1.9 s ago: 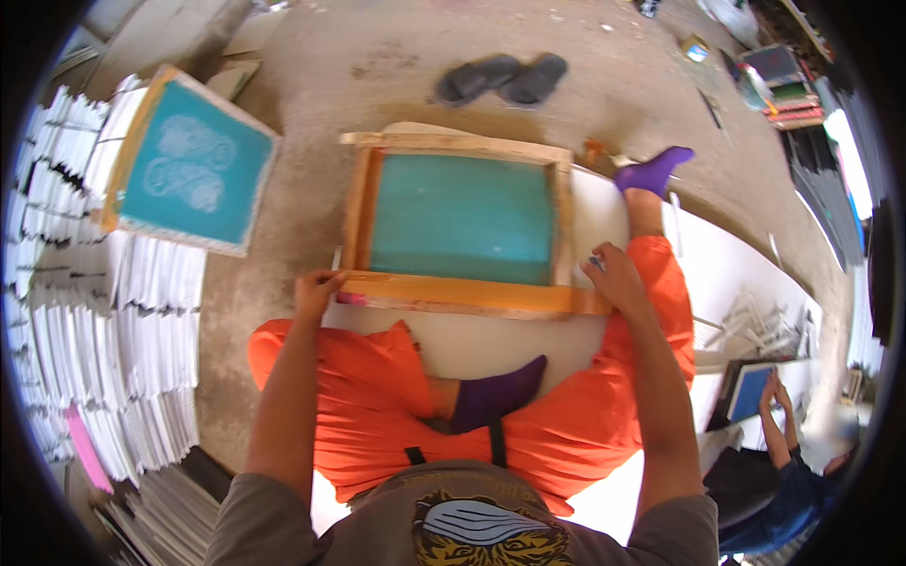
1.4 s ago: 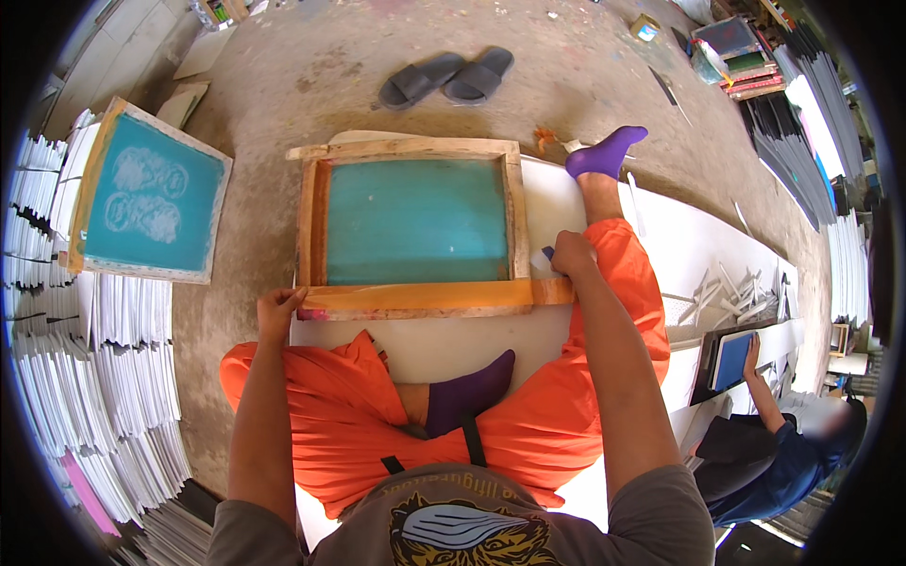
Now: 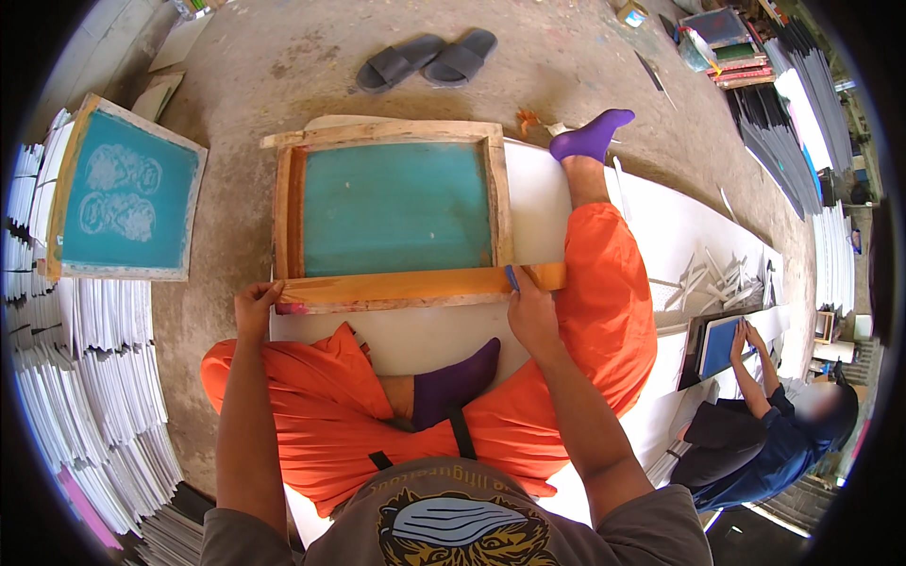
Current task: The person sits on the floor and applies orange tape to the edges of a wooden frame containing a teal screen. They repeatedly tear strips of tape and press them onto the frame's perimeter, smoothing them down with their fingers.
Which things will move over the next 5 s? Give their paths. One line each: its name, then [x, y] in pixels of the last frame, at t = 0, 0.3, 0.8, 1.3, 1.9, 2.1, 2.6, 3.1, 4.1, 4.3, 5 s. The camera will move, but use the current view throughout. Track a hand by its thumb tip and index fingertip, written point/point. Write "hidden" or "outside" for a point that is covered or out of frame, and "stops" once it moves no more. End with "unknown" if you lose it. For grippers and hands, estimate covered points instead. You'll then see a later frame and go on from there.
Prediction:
orange tape strip: [396, 286] [397, 286] [397, 285] [398, 288] [401, 288] [379, 273] [277, 241] [210, 240] [189, 338] [206, 337] [280, 317]
roll of orange tape: [549, 276] [549, 276] [549, 276] [549, 276] [545, 305] [541, 298] [550, 204] stops
blue utility knife: [512, 280] [514, 281] [512, 279] [511, 295] [535, 292] [535, 285] [550, 211] [548, 252] [547, 271] stops
left hand: [279, 282]/[276, 286] [280, 282]/[278, 286] [279, 281]/[278, 284] [282, 275]/[282, 279] [279, 271]/[279, 273] [257, 262]/[257, 263] [184, 231]/[189, 229] [133, 226]/[136, 222] [46, 320]/[53, 312] [55, 288]/[61, 281] [148, 262]/[151, 262]
right hand: [519, 292]/[517, 270] [519, 292]/[518, 270] [516, 297]/[516, 269] [515, 319]/[518, 287] [529, 302]/[549, 278] [530, 295]/[550, 283] [537, 215]/[556, 210] [534, 249]/[552, 244] [348, 348]/[343, 336] [367, 347]/[364, 338] [423, 339]/[434, 345]

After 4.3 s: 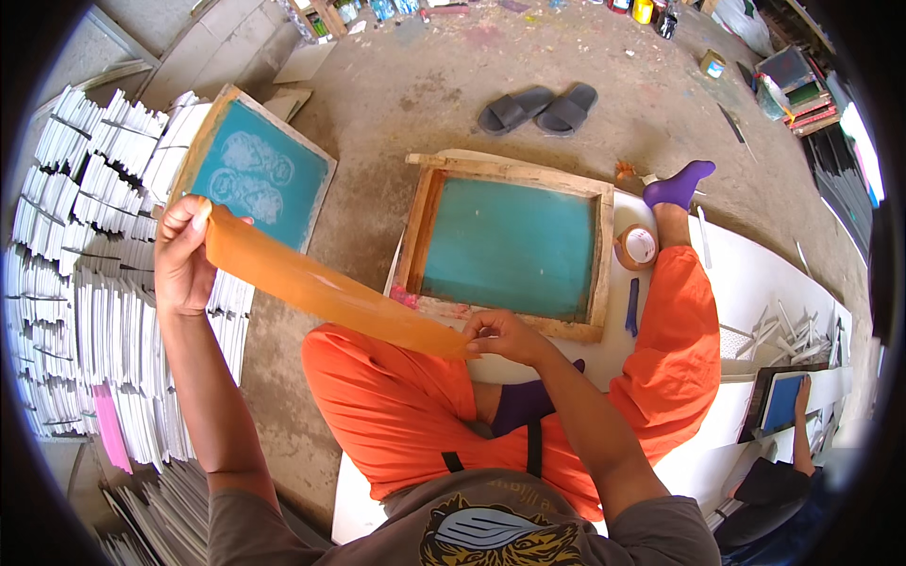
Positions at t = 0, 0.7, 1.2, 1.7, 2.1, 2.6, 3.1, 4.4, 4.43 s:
orange tape strip: [333, 299] [398, 303] [457, 308] [477, 313] [478, 305] [500, 274] [510, 251] [497, 305] [503, 307]
left hand: [201, 215]/[207, 213] [282, 233]/[284, 235] [353, 252]/[356, 253] [391, 257]/[390, 258] [385, 238]/[386, 241] [425, 190]/[418, 191] [478, 257]/[483, 265] [468, 278]/[483, 278] [479, 278]/[492, 272]
right hand: [466, 347]/[464, 340] [516, 348]/[524, 356] [569, 352]/[569, 353] [569, 356]/[575, 363] [569, 350]/[572, 357] [582, 329]/[577, 339] [570, 268]/[563, 277] [526, 305]/[526, 305] [525, 310]/[526, 310]

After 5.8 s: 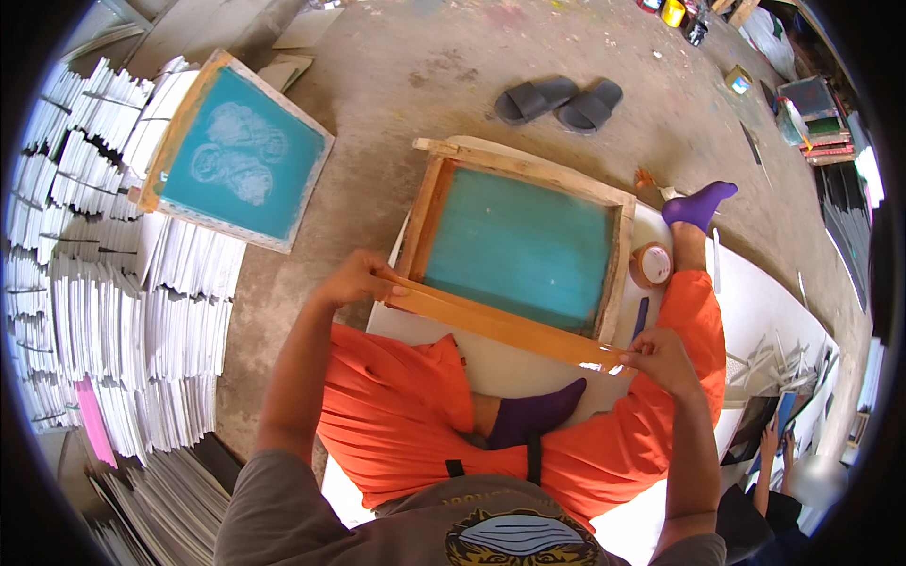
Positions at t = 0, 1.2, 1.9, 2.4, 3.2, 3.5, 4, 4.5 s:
left hand: [401, 291]/[397, 288] [392, 276]/[387, 279] [392, 280]/[387, 279] [387, 287]/[384, 275] [378, 299]/[407, 292] [385, 300]/[409, 283] [388, 297]/[410, 288] [394, 297]/[410, 289]
right hand: [624, 357]/[631, 350] [611, 327]/[611, 328] [615, 339]/[609, 332] [610, 351]/[600, 339] [616, 351]/[597, 336] [615, 355]/[596, 339] [610, 358]/[589, 339] [608, 360]/[588, 340]

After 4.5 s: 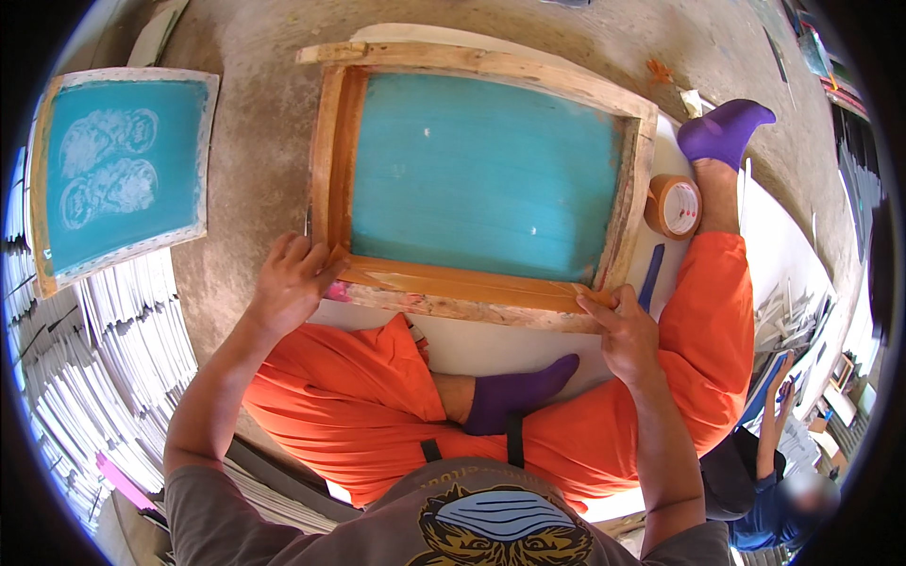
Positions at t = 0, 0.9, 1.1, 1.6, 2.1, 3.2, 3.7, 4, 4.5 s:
orange tape strip: [463, 284] [464, 283] [463, 282] [463, 283] [463, 283] [465, 282] [456, 283] [457, 284] [439, 278]
left hand: [323, 274]/[341, 258] [331, 271]/[347, 258] [332, 270]/[346, 258] [332, 270]/[347, 259] [336, 270]/[346, 262] [341, 269]/[346, 262] [322, 273]/[344, 253] [326, 278]/[342, 261] [330, 281]/[344, 265]
right hand: [608, 322]/[584, 299] [607, 322]/[585, 303] [607, 322]/[584, 303] [605, 321]/[583, 302] [602, 318]/[580, 300] [593, 312]/[580, 300] [566, 307]/[564, 283] [497, 311]/[503, 292] [438, 305]/[455, 287]

